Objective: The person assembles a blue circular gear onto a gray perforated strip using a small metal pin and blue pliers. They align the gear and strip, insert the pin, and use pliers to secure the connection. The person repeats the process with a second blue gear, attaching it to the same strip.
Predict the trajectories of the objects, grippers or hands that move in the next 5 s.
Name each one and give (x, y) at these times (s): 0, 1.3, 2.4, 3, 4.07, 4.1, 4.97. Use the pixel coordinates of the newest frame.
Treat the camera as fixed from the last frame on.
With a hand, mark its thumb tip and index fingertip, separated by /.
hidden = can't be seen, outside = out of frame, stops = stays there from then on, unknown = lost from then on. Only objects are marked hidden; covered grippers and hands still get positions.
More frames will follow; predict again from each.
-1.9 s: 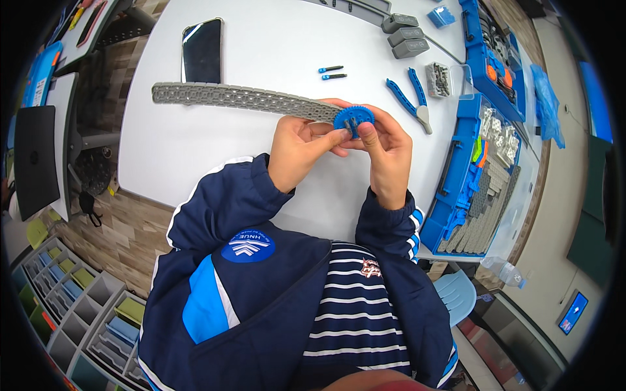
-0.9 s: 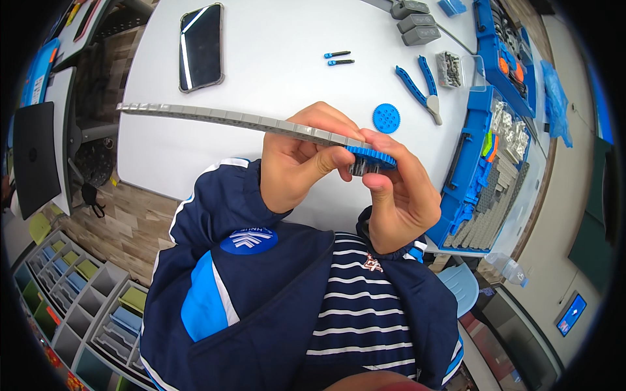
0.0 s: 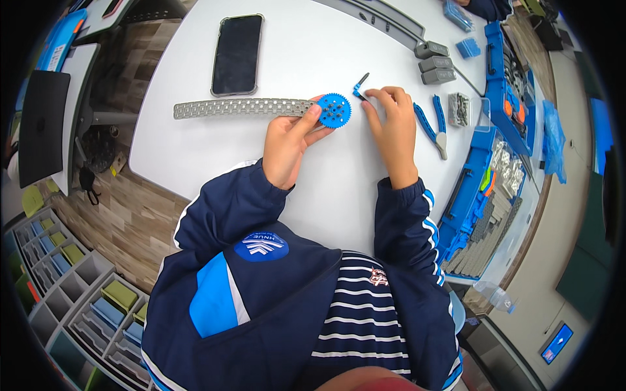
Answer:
gray perforated strip with blue gear attached: (262, 107) (256, 106) (276, 119) (274, 117) stops
blue circular gear: hidden (396, 149) (355, 122) (332, 170) (339, 167) (338, 167) (353, 150)
metal pin with blue collar: (360, 96) (363, 108) stops
left hand: (316, 106)/(329, 102) (301, 100)/(309, 89) (330, 114)/(334, 97) (329, 113)/(330, 94) (326, 117)/(327, 99) stops
right hand: (369, 106)/(372, 96) (378, 162)/(406, 138) (366, 133)/(368, 122) (348, 169)/(343, 160) (357, 158)/(347, 153) (356, 157)/(347, 152) (369, 151)/(370, 140)

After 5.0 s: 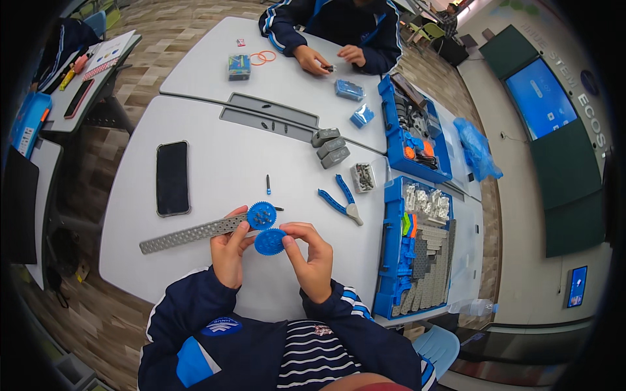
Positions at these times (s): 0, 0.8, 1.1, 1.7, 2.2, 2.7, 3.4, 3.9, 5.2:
blue circular gear: (270, 241) (260, 253) (259, 249) (261, 248) (275, 250) (268, 255) (273, 233) (280, 222) (280, 225)
left hand: (245, 222)/(246, 207) (250, 231)/(255, 225) (244, 230)/(247, 226) (250, 228)/(245, 212) (254, 223)/(250, 205) (258, 228)/(256, 211) (257, 228)/(254, 210) (259, 226)/(258, 206) (259, 225)/(260, 212)
right hand: (285, 239)/(283, 230) (271, 247)/(267, 238) (268, 245)/(264, 235) (274, 242)/(271, 234) (285, 238)/(283, 233) (281, 243)/(276, 241) (290, 232)/(291, 226) (297, 221)/(299, 216) (292, 222)/(290, 222)

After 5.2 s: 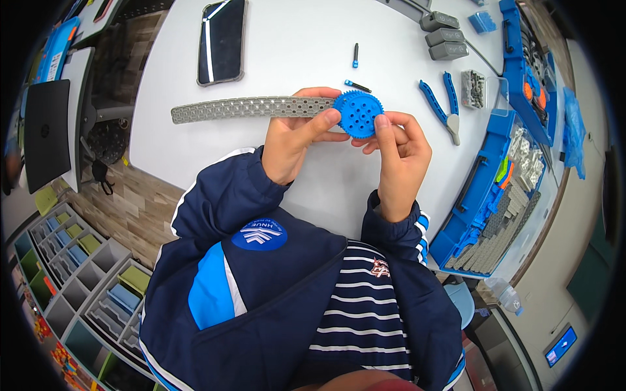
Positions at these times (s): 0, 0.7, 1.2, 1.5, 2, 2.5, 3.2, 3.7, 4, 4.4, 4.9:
gray perforated strip with blue gear attached: (274, 107) (271, 108) (270, 105) (269, 106) (271, 106) (276, 84) (335, 114) (379, 201) (310, 180) (317, 203) (319, 218)
blue circular gear: (362, 115) (358, 115) (354, 117) (352, 118) (350, 121) (354, 114) (370, 150) (382, 217) (382, 214) (380, 216) (380, 207)
left hand: (333, 110)/(337, 93) (338, 115)/(340, 95) (335, 116)/(337, 98) (331, 114)/(335, 96) (328, 115)/(334, 99) (329, 108)/(335, 84) (337, 142)/(352, 119) (353, 213)/(358, 201) (348, 209)/(353, 196) (347, 225)/(361, 189) (357, 220)/(370, 183)
right hand: (380, 117)/(376, 115) (374, 118)/(375, 119) (370, 120)/(370, 121) (368, 119)/(371, 114) (368, 122)/(359, 104) (366, 120)/(371, 95) (376, 146)/(381, 126) (389, 241)/(401, 202) (379, 243)/(399, 193) (388, 234)/(403, 184) (387, 210)/(403, 172)

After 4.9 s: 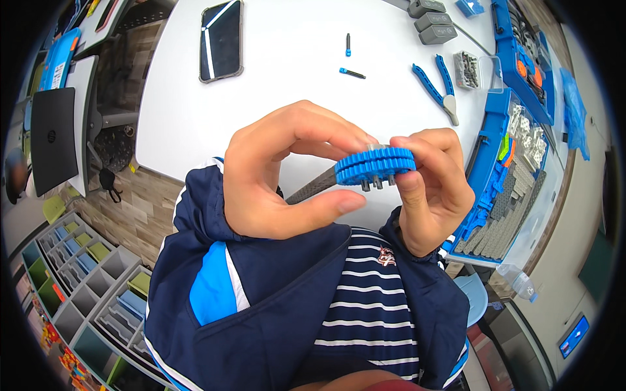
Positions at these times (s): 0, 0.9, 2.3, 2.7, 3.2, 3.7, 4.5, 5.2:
gray perforated strip with blue gear attached: (315, 186) (330, 141) (300, 103) (322, 89) (246, 114) (355, 118) (361, 134) (344, 136)
blue circular gear: (376, 171) (363, 77) (273, 18) (261, 14) (253, 19) (312, 26) (349, 53) (336, 52)
gray perforated strip: (530, 205) (530, 205) (530, 205) (530, 205) (532, 201) (577, 211) (395, 97) (364, 98)
left hand: (353, 186)/(361, 144) (353, 69)/(358, 70) (253, 16)/(276, 4) (244, 15)/(257, 0) (227, 13)/outside (298, 36)/outside (349, 79)/(352, 12) (306, 38)/(346, 17)
right hand: (384, 177)/(395, 137) (391, 81)/(376, 71) (355, 73)/(358, 65) (368, 87)/(374, 77) (537, 204)/(541, 207) (564, 224)/(575, 222) (395, 122)/(400, 86) (358, 125)/(368, 89)

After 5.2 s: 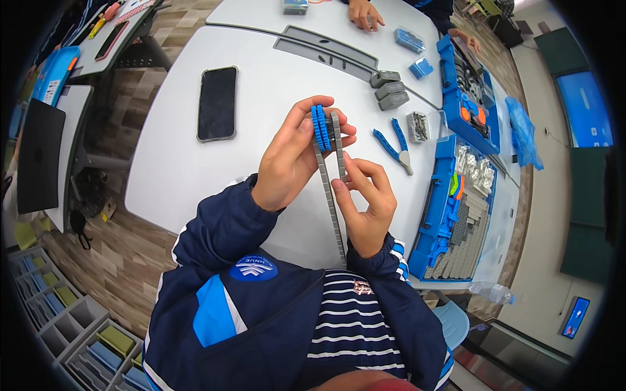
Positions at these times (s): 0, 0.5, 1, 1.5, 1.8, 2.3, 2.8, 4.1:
gray perforated strip with blue gear attached: (329, 191) (328, 187) (331, 190) (328, 193) (325, 194) (322, 199) (327, 185) (334, 257)
blue circular gear: (323, 127) (328, 129) (320, 128) (318, 131) (317, 130) (312, 128) (318, 125) (292, 257)
gray perforated strip: (340, 161) (344, 175) (343, 169) (342, 173) (345, 195) (340, 201) (350, 189) (341, 246)
left hand: (304, 116)/(330, 98) (311, 116)/(330, 103) (296, 112)/(323, 106) (297, 112)/(318, 110) (295, 110)/(316, 109) (292, 110)/(312, 112) (287, 104)/(312, 104) (275, 236)/(287, 227)
right hand: (335, 183)/(344, 154) (341, 180)/(346, 152) (340, 181)/(342, 152) (339, 182)/(340, 155) (335, 183)/(337, 154) (329, 176)/(326, 153) (321, 195)/(334, 145) (355, 247)/(332, 230)

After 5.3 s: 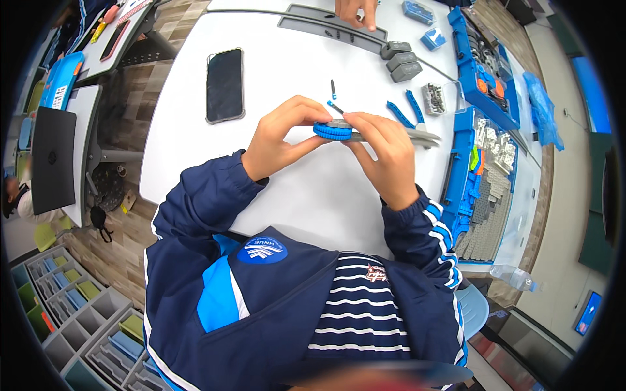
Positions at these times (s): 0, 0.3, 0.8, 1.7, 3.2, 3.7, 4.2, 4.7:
gray perforated strip with blue gear attached: (377, 140) (360, 134) (342, 145) (319, 155) (318, 173) stops
blue circular gear: (333, 130) (330, 121) (308, 121) (296, 109) (304, 120) (301, 116) (309, 114) (308, 107)
gray perforated strip: (377, 130) (365, 128) (353, 149) (326, 147) (327, 173) stops
left hand: (326, 139)/(332, 117) (324, 133)/(326, 105) (312, 116)/(323, 109) (295, 95)/(313, 104) (320, 110)/(320, 123) (317, 105)/(318, 116) (320, 113)/(323, 112) (320, 103)/(324, 106)
right hand: (351, 141)/(351, 117) (356, 140)/(358, 116) (332, 151)/(340, 123) (321, 151)/(325, 131) (314, 140)/(314, 157) (314, 141)/(316, 152) (318, 141)/(325, 148) (319, 132)/(323, 146)

